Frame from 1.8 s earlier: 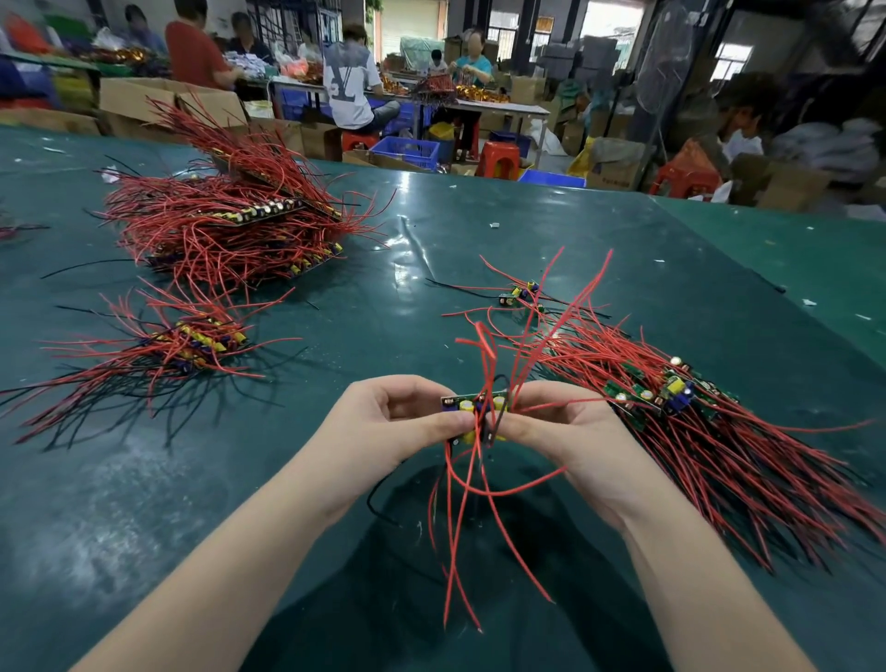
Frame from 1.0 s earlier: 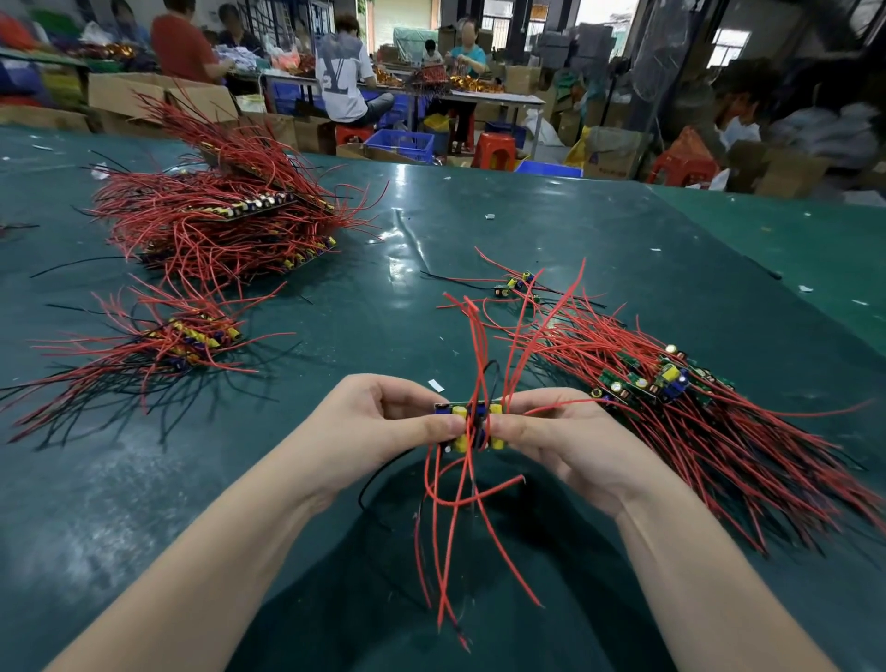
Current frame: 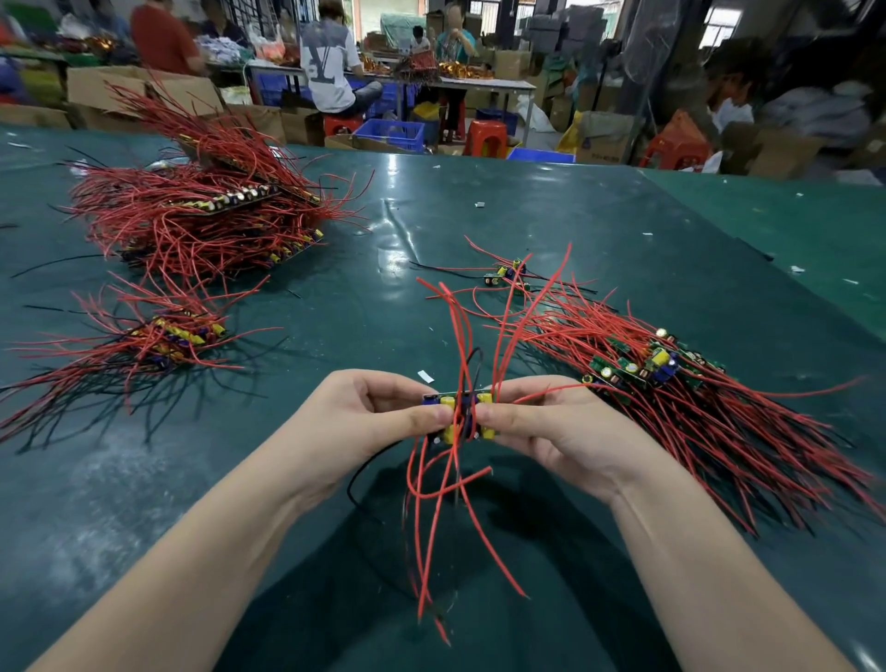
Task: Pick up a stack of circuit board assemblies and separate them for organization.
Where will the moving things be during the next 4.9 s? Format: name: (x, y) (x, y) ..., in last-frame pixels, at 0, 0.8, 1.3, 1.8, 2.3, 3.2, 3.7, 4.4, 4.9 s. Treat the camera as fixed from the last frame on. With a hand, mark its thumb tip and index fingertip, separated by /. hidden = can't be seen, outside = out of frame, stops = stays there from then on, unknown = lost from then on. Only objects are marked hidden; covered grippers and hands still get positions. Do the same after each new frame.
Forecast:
circuit board section with red and black wires: (440, 416) (444, 392) (259, 314) (208, 353) stops
small circuit board with red and black wires: (469, 413) (488, 403) (483, 393) (454, 401) (450, 399) (448, 401) (421, 370) (345, 375) (298, 379)
small circuit board with red and black wires: (485, 414) (502, 403) (497, 396) (466, 406) (471, 399) (471, 401) (498, 387) (474, 376) (462, 376)
left hand: (451, 421)/(454, 411) (458, 409)/(450, 385) (263, 313)/(259, 300) (432, 406)/(437, 346) (450, 405)/(447, 383) (445, 419)/(442, 396) (436, 379)/(431, 376) (394, 351)/(353, 276) (449, 394)/(461, 361)
right hand: (481, 424)/(466, 408) (498, 407)/(487, 402) (491, 396)/(483, 385) (456, 409)/(453, 391) (467, 403)/(455, 385) (462, 422)/(456, 402) (480, 398)/(485, 387) (477, 379)/(474, 365) (448, 393)/(471, 376)

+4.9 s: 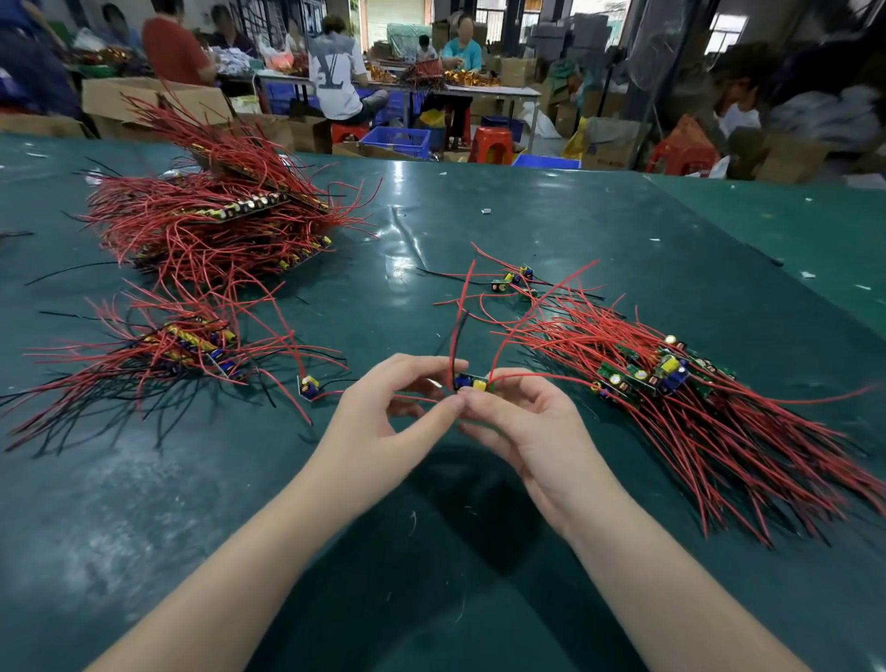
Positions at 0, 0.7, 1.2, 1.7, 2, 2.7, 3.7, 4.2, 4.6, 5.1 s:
small circuit board with red and black wires: (471, 384) (467, 387) (471, 377) (467, 376) (466, 377) (451, 401) (450, 398) (451, 395) (454, 395) (472, 382)
left hand: (458, 401)/(470, 369) (448, 389)/(437, 384) (433, 374)/(437, 369) (431, 373)/(431, 361) (422, 368)/(427, 357) (374, 339)/(409, 347) (358, 332)/(378, 326) (356, 337)/(368, 303) (345, 341)/(370, 324) (404, 367)/(420, 355)
right hand: (457, 400)/(480, 383) (453, 399)/(461, 381) (469, 395)/(462, 369) (464, 393)/(457, 364) (460, 396)/(456, 365) (444, 412)/(437, 379) (438, 414)/(438, 390) (440, 409)/(435, 386) (439, 410)/(438, 387) (465, 390)/(457, 375)

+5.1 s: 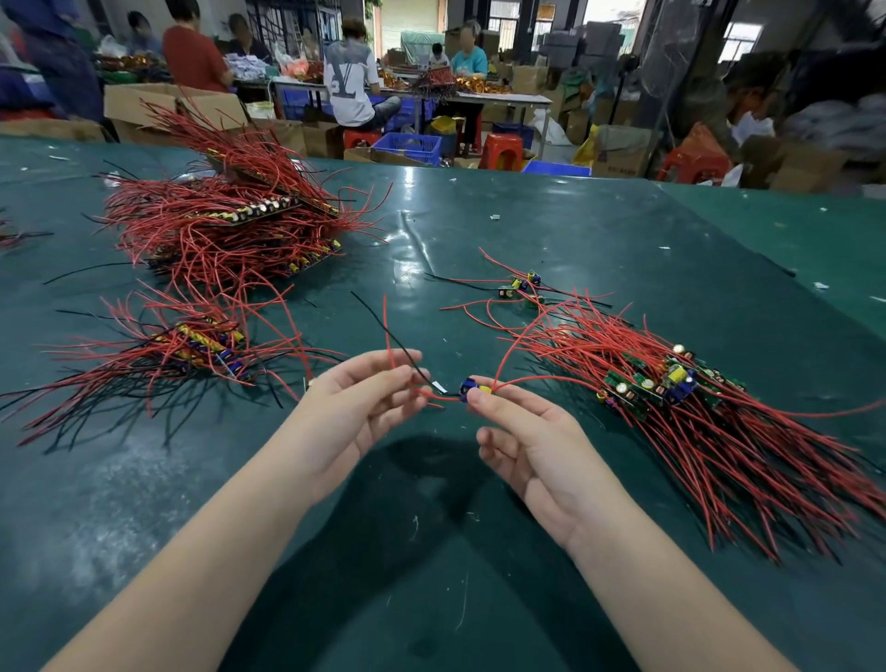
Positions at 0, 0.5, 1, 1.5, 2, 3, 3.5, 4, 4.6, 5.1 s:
small circuit board with red and black wires: (475, 389) (477, 390) (477, 386) (477, 379) (477, 378) (460, 401) (450, 407) (447, 409) (443, 411) (462, 396)
left hand: (407, 372)/(424, 361) (393, 350)/(411, 335) (422, 382)/(419, 372) (417, 363)/(423, 361) (387, 340)/(401, 330) (368, 334)/(379, 322) (365, 340)/(374, 325) (339, 334)/(356, 332) (323, 333)/(331, 327) (377, 336)/(382, 341)
right hand: (468, 397)/(460, 382) (475, 397)/(466, 386) (473, 398)/(465, 373) (475, 394)/(469, 374) (480, 383)/(471, 381) (464, 408)/(452, 400) (450, 422)/(440, 409) (443, 429)/(436, 409) (432, 431)/(431, 408) (453, 414)/(450, 395)

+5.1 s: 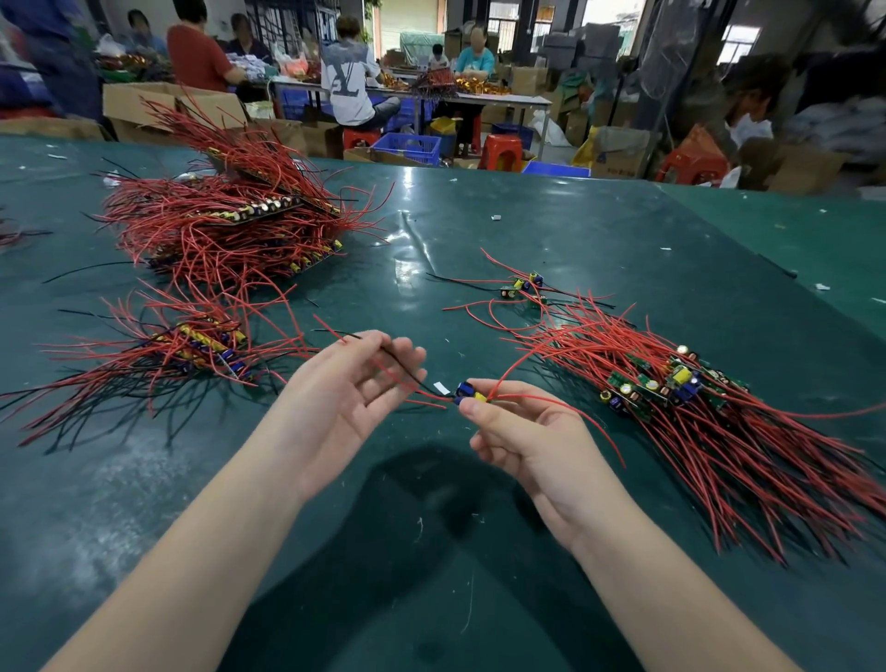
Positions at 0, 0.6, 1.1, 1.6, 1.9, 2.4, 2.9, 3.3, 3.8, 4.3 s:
small circuit board with red and black wires: (469, 395) (467, 395) (464, 400) (474, 393) (470, 397) (458, 407) (457, 415) (467, 406) (468, 403) (481, 390)
left hand: (383, 335)/(388, 339) (431, 393)/(428, 381) (429, 395)/(429, 383) (383, 340)/(406, 334) (371, 336)/(399, 334) (356, 353)/(384, 348) (345, 350)/(376, 350) (341, 338)/(370, 343) (391, 352)/(414, 344) (356, 325)/(378, 318)
right hand: (461, 413)/(457, 394) (455, 413)/(463, 389) (450, 419)/(455, 392) (463, 410)/(462, 388) (456, 411)/(460, 392) (447, 423)/(450, 402) (444, 434)/(449, 409) (455, 423)/(457, 399) (455, 419)/(456, 393) (471, 405)/(470, 383)

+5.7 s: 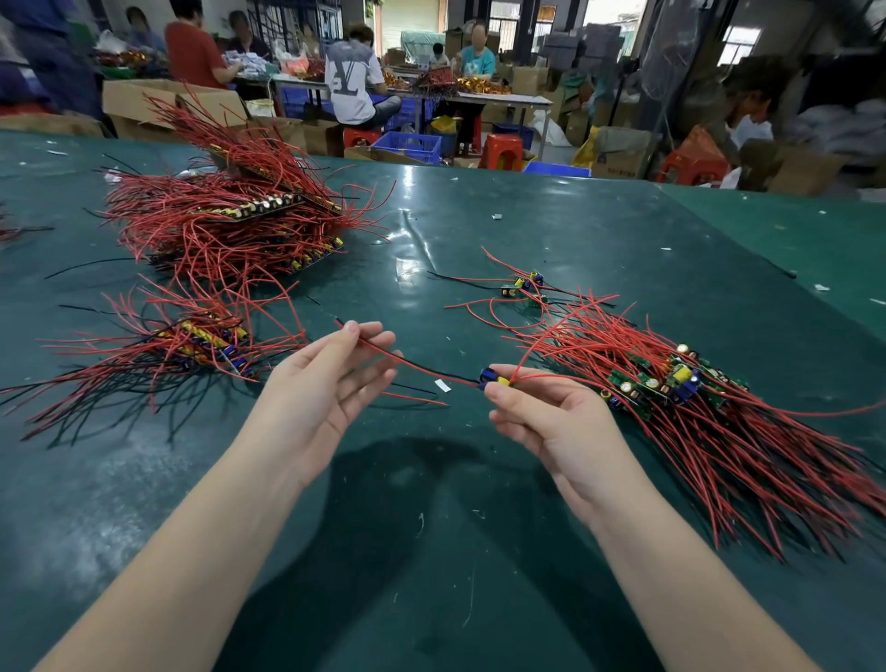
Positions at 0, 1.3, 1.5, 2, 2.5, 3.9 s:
small circuit board with red and black wires: (493, 380) (491, 379) (501, 370) (505, 377) (473, 404) (455, 421)
left hand: (357, 323)/(383, 328) (364, 345)/(377, 351) (367, 335)/(388, 348) (416, 368)/(443, 372) (455, 405)/(467, 389) (441, 383)/(454, 371)
right hand: (483, 392)/(484, 379) (482, 392)/(483, 375) (496, 379)/(505, 355) (502, 377)/(491, 354) (469, 405)/(459, 398) (454, 433)/(448, 417)

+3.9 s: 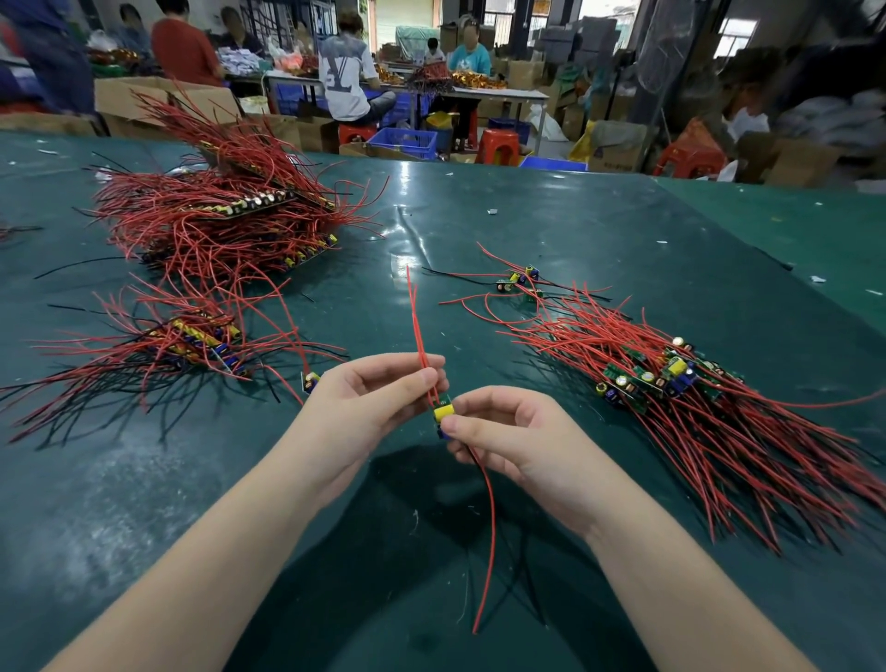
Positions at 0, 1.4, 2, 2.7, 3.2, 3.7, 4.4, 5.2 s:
small circuit board with red and black wires: (444, 417) (432, 429) (431, 435) (430, 434) (431, 431) (452, 404) (416, 373) (376, 358)
left hand: (431, 379)/(444, 366) (403, 372)/(407, 342) (385, 350)/(390, 333) (351, 335)/(357, 327) (336, 319)/(343, 315) (442, 378)/(432, 323) (422, 374)/(391, 311) (379, 348)/(352, 307)
right hand: (444, 429)/(438, 413) (430, 447)/(423, 435) (430, 455)/(425, 442) (432, 453)/(422, 440) (433, 452)/(424, 441) (445, 413)/(440, 410) (461, 421)/(454, 411) (473, 428)/(428, 416)

